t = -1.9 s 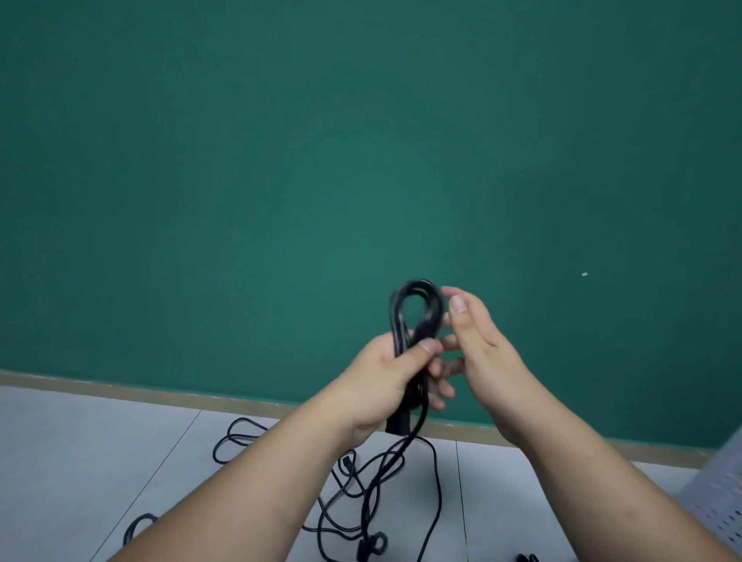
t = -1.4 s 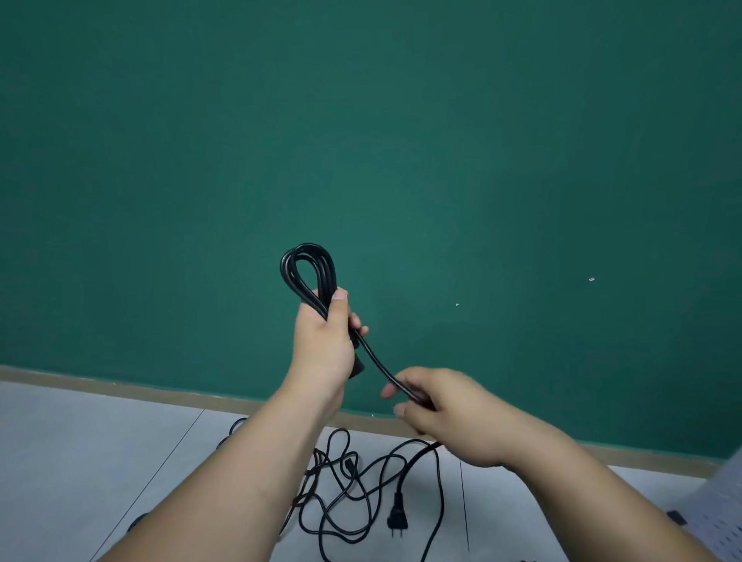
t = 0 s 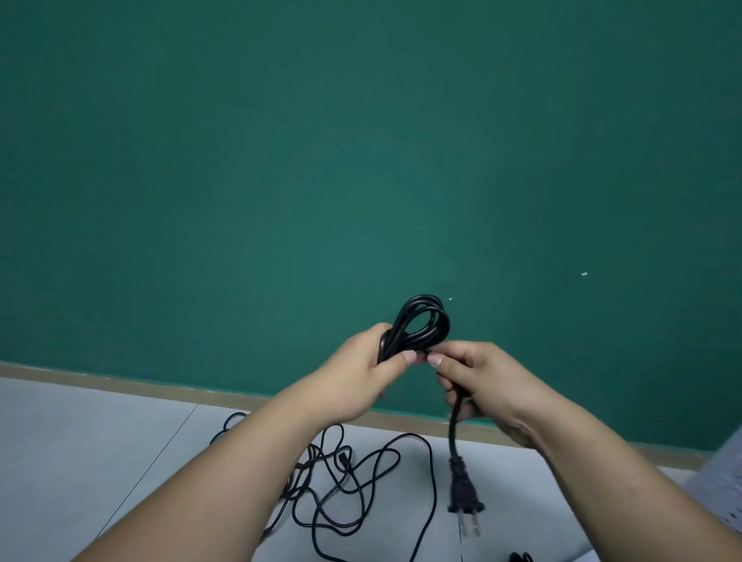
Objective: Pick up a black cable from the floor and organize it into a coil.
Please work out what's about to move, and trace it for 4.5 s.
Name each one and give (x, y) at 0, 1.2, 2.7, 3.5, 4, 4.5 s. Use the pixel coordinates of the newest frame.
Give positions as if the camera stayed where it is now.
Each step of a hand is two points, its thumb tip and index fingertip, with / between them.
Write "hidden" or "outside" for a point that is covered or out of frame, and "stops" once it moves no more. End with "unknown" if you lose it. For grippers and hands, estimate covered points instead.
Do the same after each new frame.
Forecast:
black power cable: (403, 336) (446, 397) (390, 322) (383, 313) (386, 307) (415, 312)
left hand: (414, 351)/(407, 348) (464, 425)/(433, 415) (373, 318)/(381, 336) (396, 319)/(398, 316) (400, 309)/(401, 305) (426, 314)/(418, 315)
right hand: (431, 357)/(418, 367) (432, 346)/(452, 366) (407, 361)/(426, 385) (408, 334)/(396, 321) (418, 320)/(410, 325) (428, 321)/(430, 322)

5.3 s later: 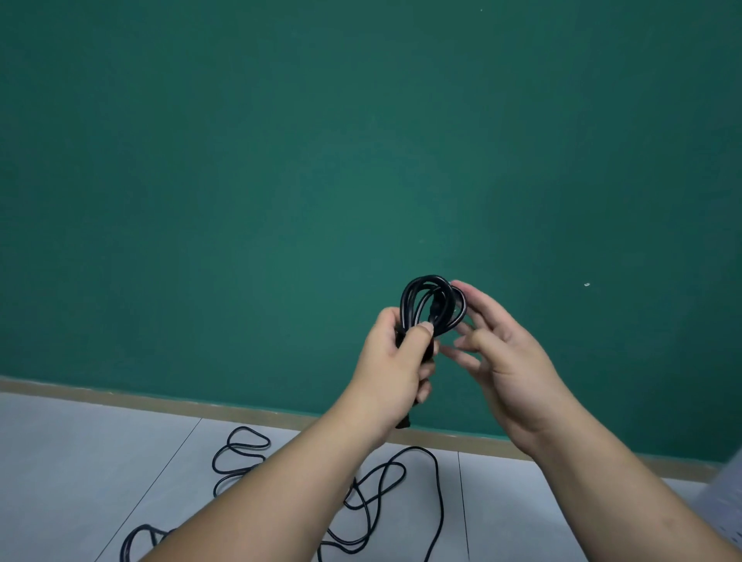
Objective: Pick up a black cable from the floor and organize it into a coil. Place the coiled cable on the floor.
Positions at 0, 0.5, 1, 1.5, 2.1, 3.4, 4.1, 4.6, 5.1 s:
black power cable: (417, 319) (406, 333) (382, 317) (418, 340) (457, 383) (486, 506) outside outside outside
left hand: (423, 326)/(422, 329) (432, 340)/(419, 332) (387, 322)/(392, 332) (436, 351)/(426, 351) (468, 401)/(462, 387) (488, 508)/(471, 499) outside outside outside
right hand: (458, 347)/(449, 293) (433, 346)/(437, 369) (398, 368)/(396, 372) (439, 326)/(437, 319) (471, 326)/(449, 327) (491, 476)/(508, 510) outside outside outside

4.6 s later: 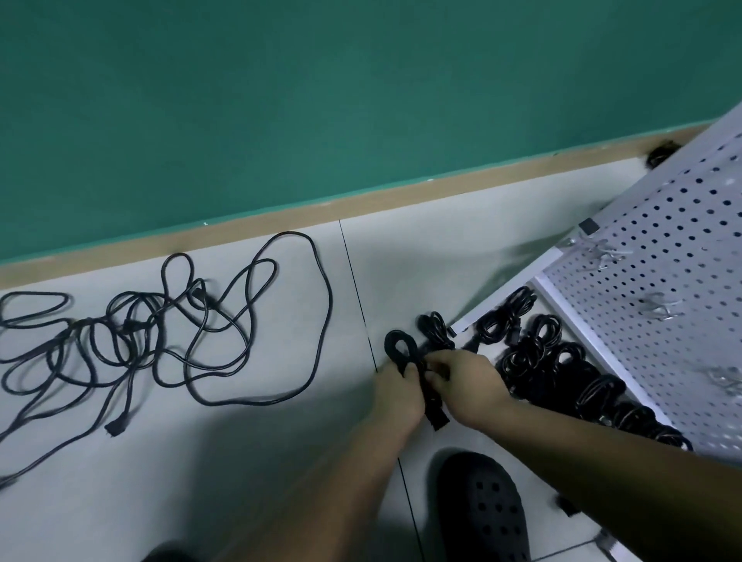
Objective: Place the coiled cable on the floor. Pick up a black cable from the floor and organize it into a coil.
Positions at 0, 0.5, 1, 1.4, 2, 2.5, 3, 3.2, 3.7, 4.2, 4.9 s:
black power cable: (420, 371) (415, 363) (407, 369) (400, 394) (368, 416) (368, 416) (368, 416) (368, 416) hidden hidden hidden
black power cable: (249, 315) (249, 315) (249, 315) (249, 315) (249, 315) (211, 361) (207, 334) (188, 285) outside outside outside
left hand: (411, 359)/(415, 363) (403, 365)/(400, 359) (388, 382)/(381, 362) (327, 385)/(315, 351) (170, 452)/(155, 416) (142, 411)/(120, 387) (119, 370)/(126, 371) (10, 311)/(26, 299) unknown
right hand: (430, 373)/(425, 372) (438, 367)/(435, 361) (419, 374)/(426, 359) (382, 373)/(397, 354) (228, 395)/(229, 368) (220, 374)/(220, 352) (203, 333)/(188, 292) (116, 306)/(106, 249) unknown

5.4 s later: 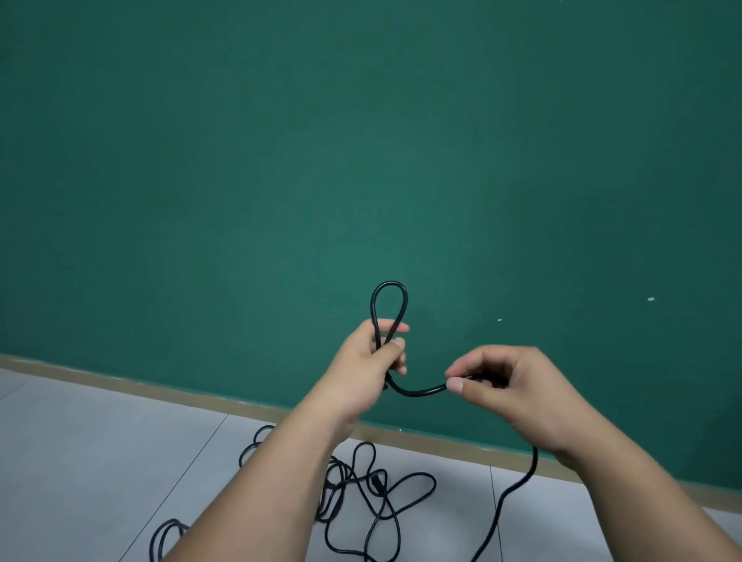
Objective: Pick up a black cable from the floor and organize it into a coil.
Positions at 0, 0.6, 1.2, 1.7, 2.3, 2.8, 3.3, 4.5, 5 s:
black power cable: (406, 388) (426, 357) (429, 356) (442, 365) (445, 372) (449, 368) (445, 368) (436, 363) (351, 325)
left hand: (398, 339)/(406, 330) (430, 368)/(439, 356) (418, 332)/(445, 343) (457, 362)/(458, 372) (445, 352)/(454, 377) (444, 339)/(461, 370) (444, 348)/(459, 377) (437, 346)/(458, 370) (351, 313)/(361, 318)
right hand: (448, 385)/(449, 378) (448, 363)/(464, 347) (468, 325)/(467, 333) (459, 339)/(461, 337) (470, 321)/(449, 330) (479, 312)/(459, 336) (464, 324)/(451, 342) (464, 324)/(448, 333) (404, 413)/(413, 429)

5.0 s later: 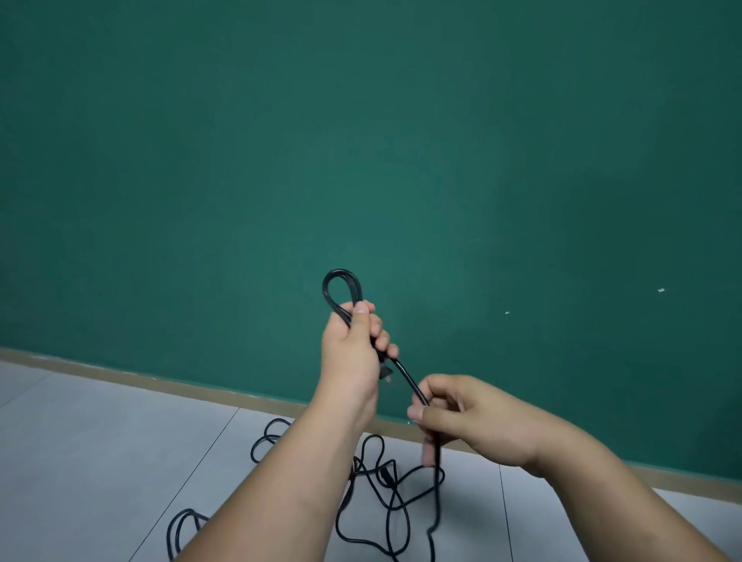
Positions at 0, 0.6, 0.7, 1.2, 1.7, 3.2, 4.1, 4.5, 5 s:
black power cable: (359, 319) (431, 355) (440, 364) (414, 335) (443, 348) (457, 353) (335, 308) (409, 333) (406, 337)
left hand: (359, 307)/(369, 312) (435, 323)/(446, 363) (454, 342)/(459, 375) (416, 338)/(430, 346) (451, 344)/(457, 361) (477, 352)/(470, 378) (344, 294)/(350, 309) (418, 313)/(423, 340) (414, 317)/(421, 330)
right hand: (414, 405)/(422, 420) (452, 338)/(453, 326) (455, 343)/(464, 325) (469, 355)/(470, 355) (464, 325)/(469, 330) (481, 302)/(455, 330) (423, 386)/(419, 396) (442, 351)/(441, 341) (457, 361)/(463, 370)

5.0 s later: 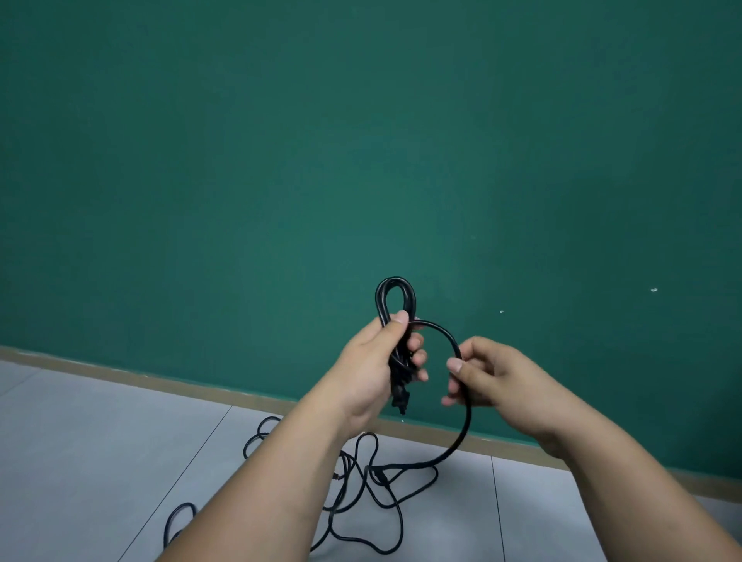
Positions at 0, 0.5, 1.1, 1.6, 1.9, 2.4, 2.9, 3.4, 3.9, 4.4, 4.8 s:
black power cable: (400, 336) (440, 358) (445, 349) (446, 347) (447, 347) (452, 352) (449, 364) (465, 368) (389, 326) (349, 312) (353, 316)
left hand: (408, 316)/(415, 328) (454, 363)/(459, 370) (459, 348)/(462, 364) (453, 354)/(460, 357) (450, 352)/(464, 347) (466, 359)/(462, 355) (458, 376)/(453, 388) (494, 371)/(476, 387) (400, 321)/(408, 333) (358, 293)/(367, 298) (366, 300)/(374, 310)
right hand: (452, 360)/(457, 369) (479, 302)/(471, 302) (474, 305)/(467, 301) (476, 311)/(467, 314) (475, 313)/(468, 323) (468, 318)/(447, 305) (453, 323)/(457, 347) (481, 296)/(502, 347) (434, 335)/(423, 362) (437, 328)/(439, 336) (411, 380)/(419, 385)

